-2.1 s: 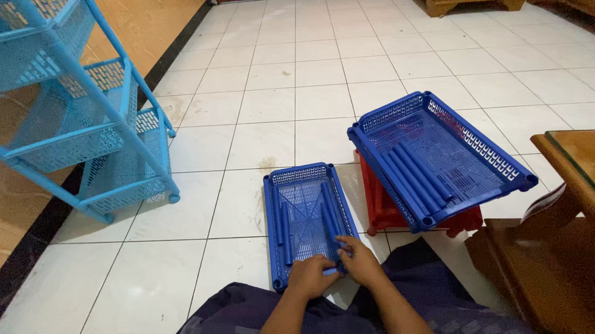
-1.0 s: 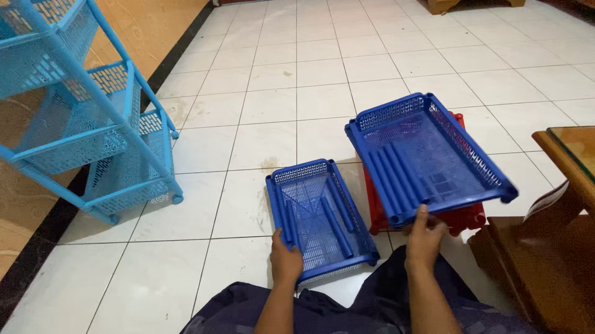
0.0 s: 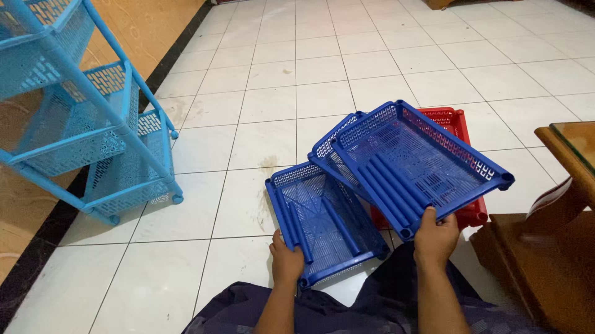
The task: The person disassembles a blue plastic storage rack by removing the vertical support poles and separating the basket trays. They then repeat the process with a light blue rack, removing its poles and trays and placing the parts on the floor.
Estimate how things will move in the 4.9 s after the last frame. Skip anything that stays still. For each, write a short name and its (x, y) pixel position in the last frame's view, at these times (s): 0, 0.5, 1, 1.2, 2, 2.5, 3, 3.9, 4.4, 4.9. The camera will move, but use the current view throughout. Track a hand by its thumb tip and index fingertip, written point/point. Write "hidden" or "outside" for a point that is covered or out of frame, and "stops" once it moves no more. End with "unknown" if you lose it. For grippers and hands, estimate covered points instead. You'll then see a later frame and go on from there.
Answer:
dark blue basket tray with wheels: (323, 224) (315, 232) (328, 252) (328, 252) (328, 252) (328, 252) (328, 252) (328, 252) (328, 252) (335, 265)
dark blue basket tray: (418, 167) (374, 185) (310, 192) (289, 192) (257, 200) (295, 200) (293, 198) (317, 209) (321, 210) (327, 212)
dark blue basket tray: (386, 174) (372, 188) (368, 194) (372, 196) (398, 176) (394, 169) (385, 167) (320, 199) (321, 199) (325, 204)
bunch of dark blue poles: (395, 188) (357, 208) (297, 215) (280, 211) (258, 220) (301, 217) (318, 209) hidden hidden hidden
left hand: (297, 248)/(277, 230) (302, 241)/(284, 225) (290, 227)/(266, 211) (272, 229)/(250, 214) (254, 234)/(228, 227) (292, 228)/(267, 215) (288, 231)/(267, 217) (293, 234)/(282, 230) (270, 231)/(270, 230) (288, 225)/(279, 216)
right hand: (431, 207)/(430, 207) (394, 217)/(393, 218) (343, 239)/(340, 248) (388, 224)/(385, 244) (407, 222)/(432, 222) (408, 221)/(426, 220) (403, 223)/(423, 218) (345, 233)/(346, 230) (337, 241)/(327, 257) (328, 281)/(332, 288)

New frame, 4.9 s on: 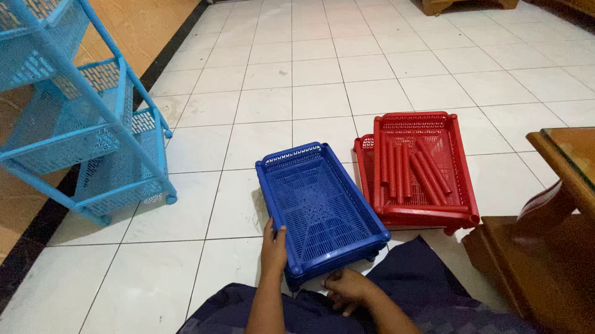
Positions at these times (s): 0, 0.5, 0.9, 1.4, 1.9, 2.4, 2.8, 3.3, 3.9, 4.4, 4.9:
dark blue basket tray with wheels: (330, 266) (325, 224) (327, 188) (323, 175) stops
dark blue basket tray: (321, 205) (315, 179) (327, 146) (325, 134) stops
light blue storage rack: (78, 117) (78, 117) (78, 117) (78, 117) (78, 117) (78, 117) (78, 117) (78, 117) outside outside (30, 126)
left hand: (283, 226)/(274, 217) (269, 222)/(263, 216) (275, 217)/(268, 211) (284, 216)/(274, 208) (282, 225)/(270, 217) (288, 231)/(273, 221) (294, 232)/(287, 222) (226, 190)/(221, 188) (30, 208)/(1, 228) (119, 155)/(100, 158) (171, 166)/(168, 166)
right hand: (322, 282)/(326, 289) (314, 234)/(303, 235) (316, 194)/(307, 191) (345, 216)/(340, 217) (396, 219)/(393, 219) (402, 200)/(407, 194) (352, 210)/(346, 206) (321, 261)/(314, 254) (257, 258)/(253, 250) (170, 219)/(171, 201) (183, 188)/(197, 171)

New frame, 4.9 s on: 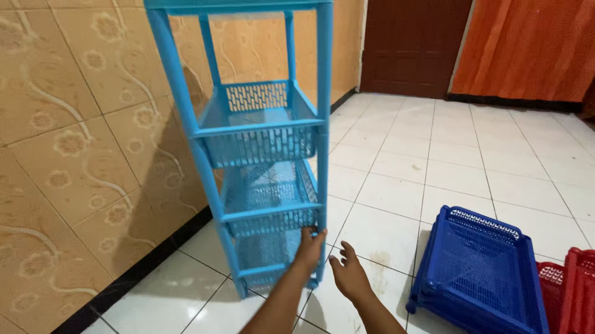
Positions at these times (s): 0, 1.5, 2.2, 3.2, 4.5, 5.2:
light blue storage rack: (263, 172) (436, 304) (449, 303) (416, 324) (401, 320) outside
light blue solid top tray: (242, 5) hidden outside outside (530, 313) (538, 319)
left hand: (324, 228)/(317, 226) outside/(327, 332) outside outside outside outside
right hand: (330, 256)/(343, 242) outside outside outside outside outside

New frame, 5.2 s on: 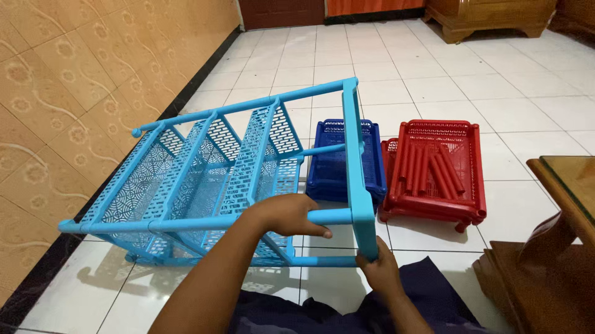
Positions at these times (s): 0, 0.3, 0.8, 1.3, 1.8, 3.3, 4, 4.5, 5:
light blue storage rack: (221, 184) (224, 182) (230, 181) (225, 181) (227, 180) (217, 177) (211, 179) (207, 187) (205, 189)
light blue solid top tray: (359, 169) (360, 168) (364, 166) (360, 165) (367, 169) (346, 169) (344, 172) (338, 186) (338, 185)
left hand: (328, 238)/(312, 233) (322, 221)/(312, 215) (325, 223)/(318, 216) (324, 241)/(314, 230) (362, 237)/(360, 211) (350, 285)/(341, 268) (350, 283)/(343, 271) (335, 295)/(335, 289) (338, 287)/(335, 287)
right hand: (355, 252)/(360, 246) (355, 246)/(360, 248) (360, 248)/(364, 246) (357, 250)/(361, 248) (361, 247)/(370, 233) (347, 265)/(347, 255) (349, 273)/(348, 255) (337, 296)/(334, 281) (338, 292)/(335, 281)

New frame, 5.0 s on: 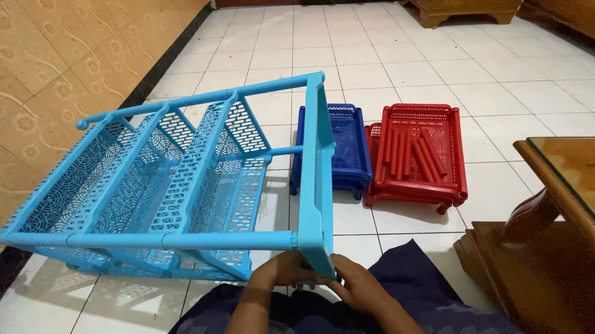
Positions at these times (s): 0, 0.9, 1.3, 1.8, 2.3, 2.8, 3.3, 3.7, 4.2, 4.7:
light blue storage rack: (172, 184) (172, 187) (167, 185) (155, 204) (123, 192) (167, 181) (153, 201) (186, 181) (188, 184) (187, 180)
light blue solid top tray: (318, 173) (321, 162) (321, 155) (317, 169) (249, 223) (342, 205) (331, 229) (364, 187) (386, 185) (392, 181)
left hand: (322, 277)/(318, 277) (334, 271)/(328, 265) (340, 260)/(333, 259) (329, 284)/(319, 273) (278, 324)/(269, 296) (312, 327)/(291, 287) outside/(262, 322) (349, 223)/(336, 190) (360, 242)/(336, 223) (350, 231)/(339, 219)
right hand: (322, 283)/(319, 272) (325, 263)/(328, 250) (330, 260)/(333, 236) (356, 250)/(341, 237) (306, 296)/(307, 266) (326, 285)/(326, 269) (314, 320)/(314, 311) (345, 252)/(348, 242) (363, 241)/(376, 226) (386, 226)/(389, 220)

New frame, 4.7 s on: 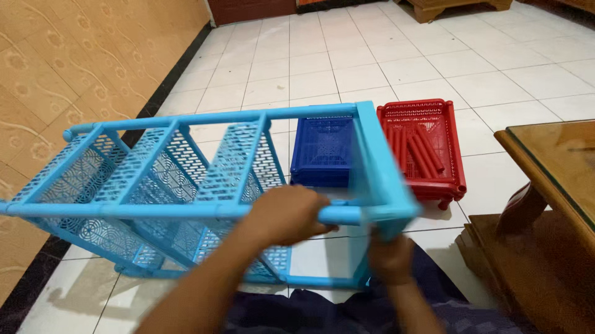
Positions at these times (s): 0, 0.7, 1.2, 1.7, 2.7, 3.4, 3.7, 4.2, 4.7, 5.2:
light blue storage rack: (181, 195) (182, 195) (207, 197) (182, 217) (183, 198) (190, 196) (185, 195) (180, 196) (161, 191) (153, 192)
light blue solid top tray: (379, 184) (369, 189) (378, 195) (366, 188) (348, 179) (353, 169) (350, 171) (348, 167) (376, 171) (371, 168)
left hand: (333, 233)/(323, 223) (326, 281)/(326, 271) (330, 314)/(315, 300) (353, 317)/(328, 300) (328, 277)/(308, 264) (319, 264)/(312, 254) (319, 276)/(309, 270) (316, 271)/(313, 261) (277, 244)/(275, 239) (291, 256)/(285, 235)
right hand: (376, 228)/(379, 222) (343, 264)/(349, 257) (355, 247)/(358, 246) (381, 226)/(379, 210) (363, 258)/(360, 244) (376, 240)/(369, 239) (376, 242)/(368, 234) (374, 240)/(367, 242) (427, 229)/(415, 229) (403, 237)/(393, 243)

